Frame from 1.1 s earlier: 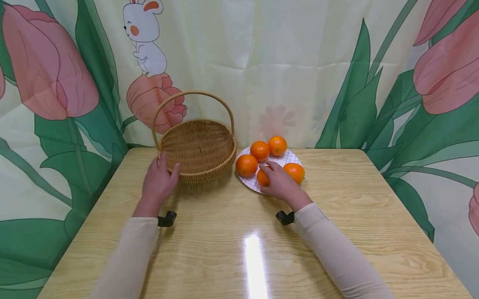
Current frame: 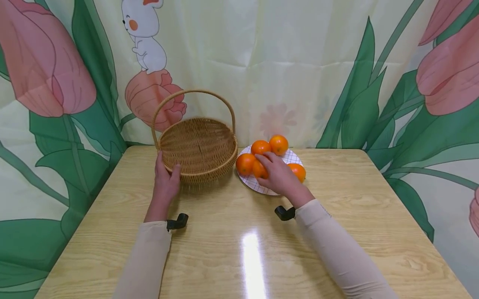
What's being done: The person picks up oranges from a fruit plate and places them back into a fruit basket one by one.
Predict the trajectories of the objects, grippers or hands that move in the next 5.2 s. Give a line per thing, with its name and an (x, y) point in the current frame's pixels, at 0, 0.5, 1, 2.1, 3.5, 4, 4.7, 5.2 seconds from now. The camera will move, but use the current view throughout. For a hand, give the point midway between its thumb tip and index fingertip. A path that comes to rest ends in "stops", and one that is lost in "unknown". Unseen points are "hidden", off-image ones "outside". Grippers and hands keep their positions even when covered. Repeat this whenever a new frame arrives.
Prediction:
orange: (260, 168) (251, 158) (243, 149) (218, 146) (205, 159) (207, 163) (206, 165) (196, 163)
right hand: (259, 167) (249, 157) (242, 148) (217, 144) (205, 158) (206, 162) (208, 164) (210, 159)

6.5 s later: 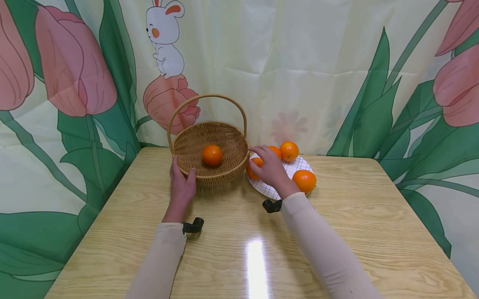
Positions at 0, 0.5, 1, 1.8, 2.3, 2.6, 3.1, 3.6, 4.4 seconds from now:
orange: (255, 168) (257, 168) (256, 168) (256, 168) (257, 166) (259, 163) (263, 158) (261, 153) (247, 146)
right hand: (252, 155) (256, 163) (255, 167) (255, 170) (258, 168) (260, 165) (264, 160) (263, 155) (249, 147)

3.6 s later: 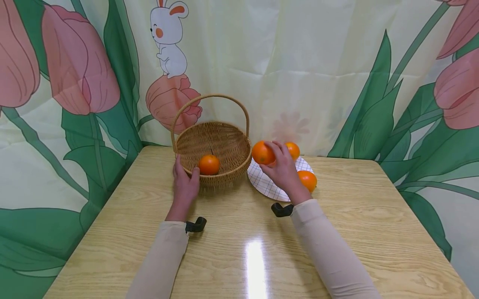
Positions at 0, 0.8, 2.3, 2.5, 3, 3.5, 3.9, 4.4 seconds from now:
orange: (263, 153) (250, 145) (232, 150) (230, 151) (227, 158) stops
right hand: (265, 155) (251, 147) (232, 150) (230, 151) (228, 157) (226, 161) stops

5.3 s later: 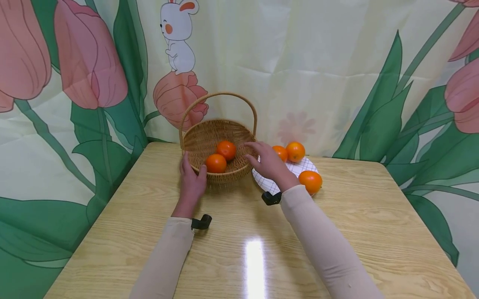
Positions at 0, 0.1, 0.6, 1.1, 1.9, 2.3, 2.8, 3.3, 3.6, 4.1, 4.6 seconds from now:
orange: (310, 182) (310, 182) (310, 182) (310, 182) (310, 182) (310, 182) (310, 182) (308, 180) (308, 180) (302, 176) (291, 171)
right hand: (247, 151) (249, 150) (264, 153) (274, 158) (289, 167) (294, 169) (301, 173) (304, 178) (305, 179) (299, 176) (289, 170)

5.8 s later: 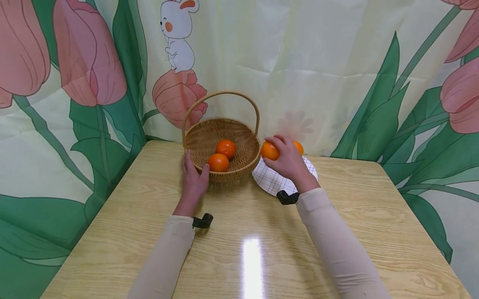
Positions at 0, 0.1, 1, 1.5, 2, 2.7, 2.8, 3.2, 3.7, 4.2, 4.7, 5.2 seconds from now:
orange: (271, 150) (270, 150) (253, 144) (247, 146) (244, 150) (239, 154) (239, 155) (239, 157) (234, 160) stops
right hand: (267, 149) (266, 148) (249, 143) (242, 145) (239, 149) (236, 154) (236, 154) (235, 157) (236, 159) (241, 155) (251, 147) (261, 142)

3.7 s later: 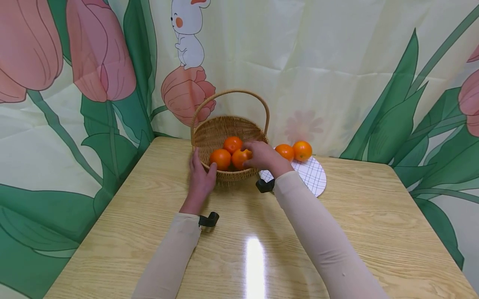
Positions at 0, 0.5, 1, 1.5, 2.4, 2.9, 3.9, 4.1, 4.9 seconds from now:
right hand: (244, 158) (249, 154) (260, 146) (270, 141) (277, 145) (279, 149) (280, 155) (279, 155) (281, 150)

